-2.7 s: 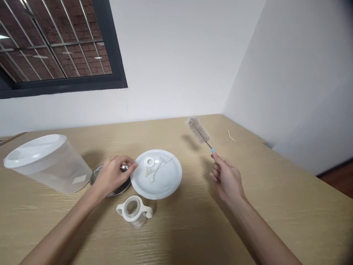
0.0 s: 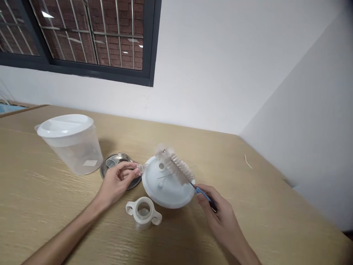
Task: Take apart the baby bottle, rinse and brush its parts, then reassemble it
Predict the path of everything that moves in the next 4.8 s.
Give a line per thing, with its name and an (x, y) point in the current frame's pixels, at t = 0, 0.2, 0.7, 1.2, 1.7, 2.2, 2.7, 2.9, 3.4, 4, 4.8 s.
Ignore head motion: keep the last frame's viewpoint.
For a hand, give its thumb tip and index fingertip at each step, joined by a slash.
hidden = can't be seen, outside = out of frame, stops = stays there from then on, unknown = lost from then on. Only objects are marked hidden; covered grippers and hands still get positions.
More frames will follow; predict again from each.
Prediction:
bottle brush with blue handle: (188, 180) (178, 187) (178, 187) (185, 184) (180, 188) (182, 191) (183, 190) (185, 185) (187, 184) (189, 181) (186, 184)
clear silicone bottle nipple: (140, 170) (140, 173) (139, 173) (142, 171) (141, 174) (141, 177) (140, 176) (143, 177) (144, 177) (138, 171) (144, 175)
left hand: (141, 170)/(138, 167) (140, 168)/(136, 168) (142, 173)/(137, 169) (141, 175)/(138, 166) (141, 175)/(140, 170) (142, 177)/(140, 172) (141, 178)/(138, 172) (140, 177)/(137, 171) (141, 180)/(139, 170) (138, 172)/(139, 163) (143, 181)/(139, 166)
right hand: (199, 195)/(193, 189) (193, 200)/(187, 193) (193, 201)/(188, 194) (198, 199)/(192, 192) (196, 202)/(189, 193) (199, 202)/(192, 194) (199, 201)/(192, 194) (199, 198)/(192, 191) (200, 196)/(194, 191) (204, 195)/(198, 190) (201, 197)/(195, 191)

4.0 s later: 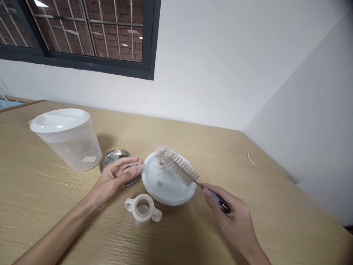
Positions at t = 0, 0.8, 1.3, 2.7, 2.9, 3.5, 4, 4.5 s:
bottle brush with blue handle: (191, 177) (188, 180) (193, 177) (182, 185) (184, 183) (184, 183) (181, 184) (180, 185)
left hand: (137, 168)/(139, 159) (142, 177)/(138, 162) (142, 178)/(138, 166) (138, 170)/(144, 164) (139, 171)/(144, 165) (141, 170)/(138, 170) (139, 170)/(133, 170) (139, 171)/(133, 172)
right hand: (206, 192)/(200, 187) (203, 194)/(197, 188) (207, 192)/(201, 186) (200, 197)/(193, 191) (200, 196)/(193, 190) (202, 198)/(195, 191) (198, 199)/(192, 190) (197, 199)/(190, 190)

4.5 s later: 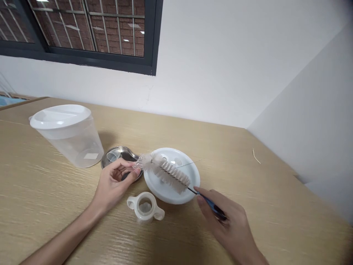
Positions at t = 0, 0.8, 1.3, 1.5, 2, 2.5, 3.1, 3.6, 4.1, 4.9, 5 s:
bottle brush with blue handle: (183, 184) (181, 186) (181, 187) (181, 187) (188, 183) (183, 186) (183, 185) (181, 186) (184, 185) (197, 176) (196, 177)
left hand: (141, 169)/(135, 170) (141, 169)/(134, 172) (141, 169)/(134, 173) (141, 170)/(134, 172) (143, 169)/(134, 173) (143, 170)/(134, 174) (142, 171)/(132, 175) (140, 171)/(133, 177) (140, 171)/(134, 177) (139, 169)/(139, 162) (139, 169)/(139, 162)
right hand: (201, 199)/(194, 190) (201, 199)/(195, 189) (203, 202)/(195, 192) (202, 201)/(195, 191) (207, 199)/(200, 191) (203, 201)/(198, 191) (202, 199)/(200, 190) (201, 201)/(199, 194) (201, 200)/(200, 192) (214, 191)/(212, 186) (215, 191)/(212, 186)

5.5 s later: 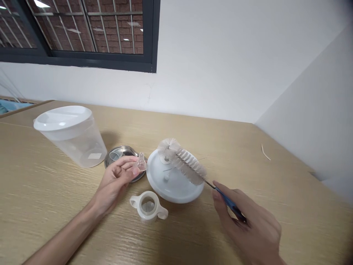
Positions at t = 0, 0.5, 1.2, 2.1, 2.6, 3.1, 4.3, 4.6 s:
bottle brush with blue handle: (200, 176) (200, 176) (198, 183) (189, 182) (199, 174) (185, 185) (192, 180) (200, 176)
clear silicone bottle nipple: (142, 163) (140, 166) (143, 163) (145, 167) (140, 165) (142, 170) (142, 171) (138, 169)
left hand: (139, 167)/(139, 161) (143, 172)/(137, 161) (142, 173)/(140, 162) (141, 175)/(143, 167) (138, 167)/(137, 158) (143, 175)/(139, 167) (139, 179)/(139, 167) (141, 176)/(139, 159)
right hand: (218, 191)/(214, 184) (219, 191)/(216, 184) (217, 196)/(212, 190) (210, 196)/(206, 189) (217, 191)/(214, 186) (209, 201)/(205, 192) (211, 194)/(207, 186) (219, 192)/(215, 186)

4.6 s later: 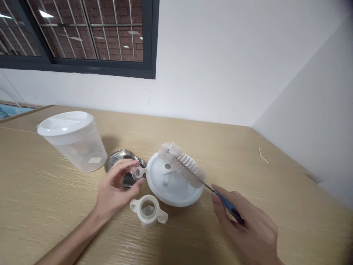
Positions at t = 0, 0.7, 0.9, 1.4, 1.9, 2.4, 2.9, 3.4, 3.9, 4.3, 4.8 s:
bottle brush with blue handle: (199, 179) (200, 181) (200, 182) (199, 181) (194, 183) (189, 185) (188, 184) (186, 186) (188, 183) stops
clear silicone bottle nipple: (138, 172) (140, 173) (140, 171) (138, 171) (130, 172) (139, 168) (144, 170) stops
left hand: (141, 179)/(139, 163) (144, 180)/(140, 166) (144, 180)/(141, 162) (138, 177)/(138, 161) (128, 176)/(133, 161) (133, 165)/(141, 163) (140, 169)/(146, 167) (143, 171)/(148, 166) stops
right hand: (217, 194)/(213, 188) (218, 195)/(215, 189) (218, 195)/(215, 189) (218, 197)/(212, 190) (213, 198)/(209, 191) (212, 200)/(204, 191) (210, 200)/(200, 188) (211, 202)/(200, 192) (211, 201)/(201, 188) stops

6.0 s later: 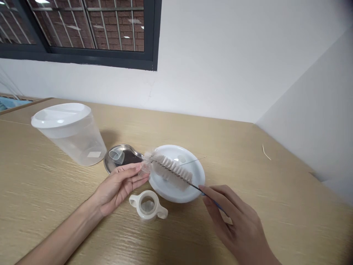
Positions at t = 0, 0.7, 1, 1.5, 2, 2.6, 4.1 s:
bottle brush with blue handle: (186, 182) (196, 177) (189, 182) (187, 185) (194, 180) (194, 179) (184, 186)
right hand: (209, 199)/(199, 189) (216, 197)/(210, 186) (212, 200)/(204, 190) (210, 203)/(201, 193) (216, 199)/(209, 190) (215, 199)/(208, 189) (209, 205)/(200, 195)

